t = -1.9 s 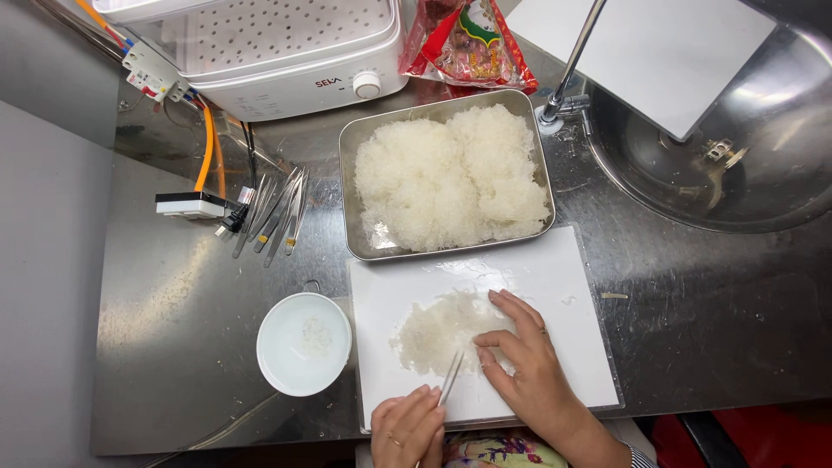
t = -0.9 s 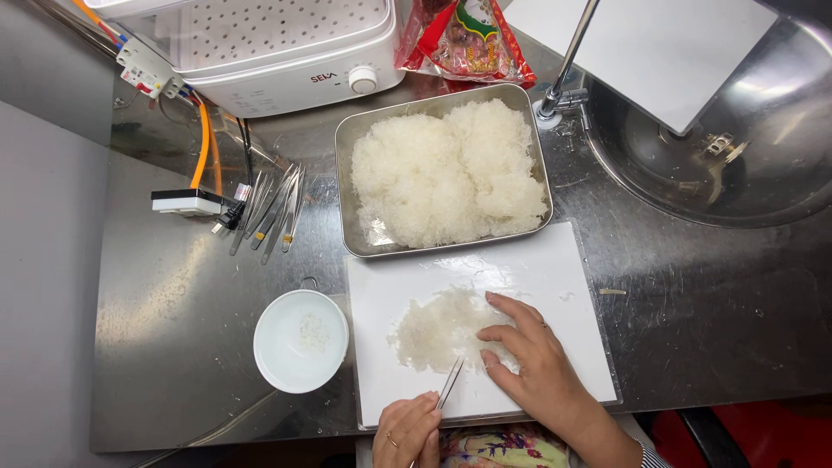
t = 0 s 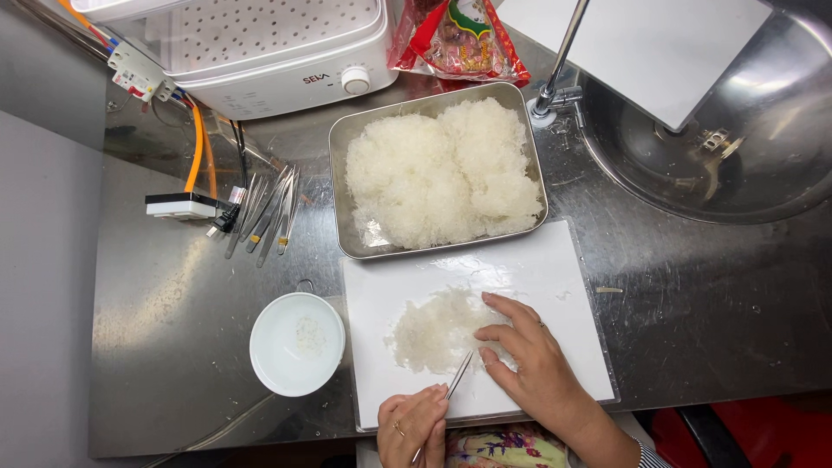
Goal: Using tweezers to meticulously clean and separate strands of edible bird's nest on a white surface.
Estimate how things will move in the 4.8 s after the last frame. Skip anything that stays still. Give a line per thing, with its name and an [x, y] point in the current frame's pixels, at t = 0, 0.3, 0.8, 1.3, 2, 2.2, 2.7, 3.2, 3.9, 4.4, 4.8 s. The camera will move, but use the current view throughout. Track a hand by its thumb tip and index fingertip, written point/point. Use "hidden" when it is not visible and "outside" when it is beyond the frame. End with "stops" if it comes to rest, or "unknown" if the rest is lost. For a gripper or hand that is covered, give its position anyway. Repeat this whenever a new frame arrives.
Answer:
steel tweezers: [454, 385] [455, 384] [455, 383] [452, 383] [454, 382] [455, 381] [453, 387] [415, 398] [413, 395] [424, 386] [423, 384]
left hand: [438, 417]/[447, 403] [440, 416]/[448, 400] [438, 414]/[446, 398] [434, 414]/[444, 401] [436, 413]/[446, 396] [435, 413]/[445, 396] [432, 417]/[444, 403] [392, 433]/[402, 414] [406, 436]/[409, 424] [414, 427]/[417, 407] [410, 426]/[415, 407]
right hand: [483, 347]/[478, 335] [483, 347]/[477, 335] [484, 347]/[479, 335] [488, 352]/[477, 334] [481, 352]/[475, 334] [481, 352]/[475, 334] [479, 355]/[479, 353] [482, 353]/[484, 355] [459, 361]/[449, 355] [463, 357]/[455, 354] [462, 357]/[456, 353]

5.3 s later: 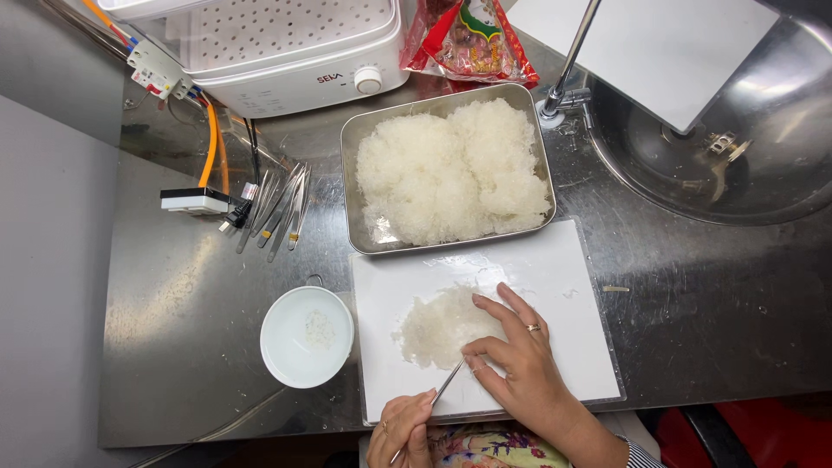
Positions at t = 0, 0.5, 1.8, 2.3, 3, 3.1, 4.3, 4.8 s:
steel tweezers: [442, 389] [282, 393] [464, 360] [468, 349] [481, 365] [483, 363] [480, 369] [478, 376]
left hand: [419, 423]/[430, 406] [288, 433]/[283, 418] [459, 390]/[465, 377] [466, 381]/[470, 365] [466, 399]/[475, 381] [467, 396]/[475, 381] [459, 404]/[469, 392] [455, 405]/[466, 393]
right hand: [468, 355]/[467, 359] [488, 367]/[497, 308] [516, 338]/[505, 320] [515, 336]/[508, 321] [513, 332]/[510, 322] [514, 332]/[509, 320] [507, 343]/[505, 339] [502, 353]/[494, 330]

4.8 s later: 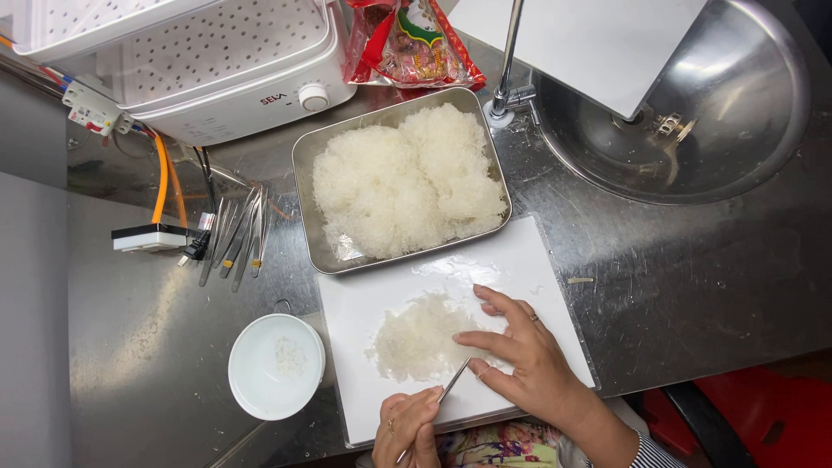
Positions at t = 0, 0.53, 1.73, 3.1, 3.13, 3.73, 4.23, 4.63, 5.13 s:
steel tweezers: [447, 387] [442, 387] [279, 417] [430, 371] [430, 371] [434, 366] [420, 359] [446, 366] [443, 363]
left hand: [426, 420]/[437, 405] [418, 419]/[430, 404] outside/[288, 440] [421, 411]/[427, 393] [421, 411]/[428, 394] [426, 405]/[432, 388] [420, 392]/[426, 375] [441, 402]/[447, 387] [435, 398]/[442, 382]
right hand: [470, 360]/[459, 338] [472, 352]/[468, 350] [472, 350]/[470, 350] [462, 350]/[459, 334] [462, 350]/[460, 334] [457, 362]/[451, 350] [462, 353]/[464, 315] stops

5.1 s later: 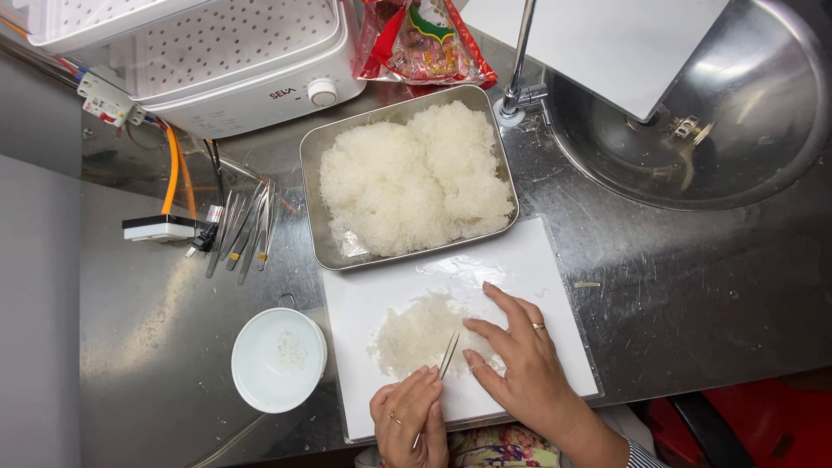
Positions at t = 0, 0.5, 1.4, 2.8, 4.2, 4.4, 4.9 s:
steel tweezers: [445, 364] [445, 358] [441, 362] [447, 377] [278, 404] [301, 415] [420, 373]
left hand: [435, 399]/[443, 383] [435, 394]/[442, 376] [429, 398]/[438, 382] [424, 411]/[437, 396] [290, 450]/[282, 434] [305, 459]/[298, 443] [412, 421]/[415, 401]
right hand: [468, 350]/[465, 323] [467, 351]/[466, 321] [468, 350]/[468, 323] [483, 343]/[480, 343] [473, 356]/[469, 342] [458, 367]/[446, 339] [451, 370]/[442, 341]

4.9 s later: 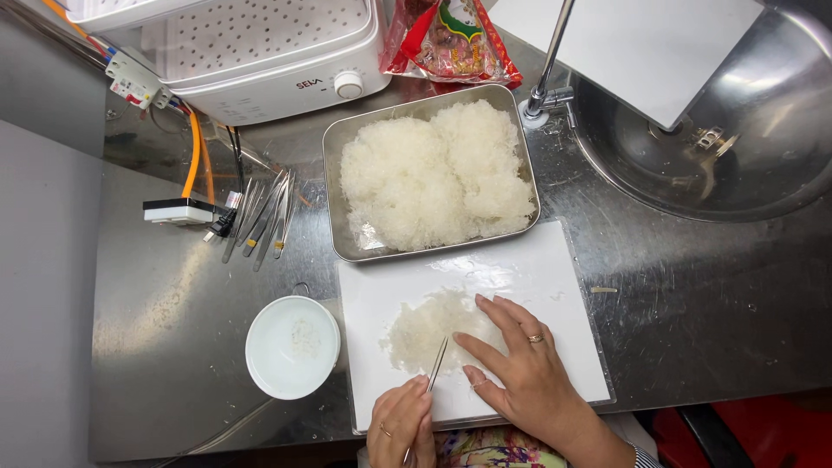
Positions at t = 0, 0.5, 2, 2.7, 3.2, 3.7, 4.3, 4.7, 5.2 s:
steel tweezers: [435, 368] [438, 366] [442, 366] [439, 364] [439, 362] [438, 363] [459, 381] [459, 381] [342, 390]
left hand: [426, 415]/[429, 396] [429, 406]/[434, 388] [431, 402]/[438, 386] [433, 405]/[437, 388] [436, 401]/[439, 384] [432, 404]/[437, 386] [444, 426]/[451, 409] [444, 426]/[453, 408] [339, 444]/[340, 418]
right hand: [466, 368]/[458, 338] [466, 363]/[462, 336] [463, 366]/[464, 329] [464, 366]/[467, 332] [464, 365]/[468, 331] [464, 364]/[468, 331] [476, 353]/[474, 336] [485, 348]/[484, 348] [488, 354]/[476, 343]

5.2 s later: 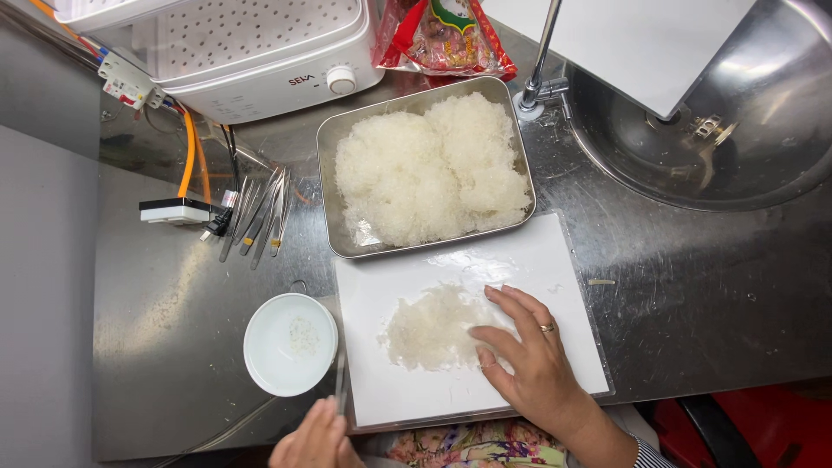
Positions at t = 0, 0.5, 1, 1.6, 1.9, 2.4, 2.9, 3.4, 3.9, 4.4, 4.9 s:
steel tweezers: [341, 387] [401, 398] [435, 377] [432, 382] [445, 390] [443, 387] [448, 386] [429, 390] [315, 409] [444, 389] [438, 391]
left hand: [338, 441]/[339, 415] [393, 437]/[393, 422] [427, 422]/[431, 403] [415, 424]/[424, 405] [419, 426]/[431, 409] [417, 422]/[430, 406] [424, 421]/[437, 403] [402, 426]/[412, 408] [316, 460]/[316, 436] [428, 428]/[436, 409] [416, 426]/[428, 407]
right hand: [483, 348]/[472, 338] [484, 350]/[469, 344] [487, 348]/[472, 344] [482, 350]/[470, 342] [467, 361]/[462, 343] [472, 354]/[472, 353] [475, 354]/[472, 351] stops

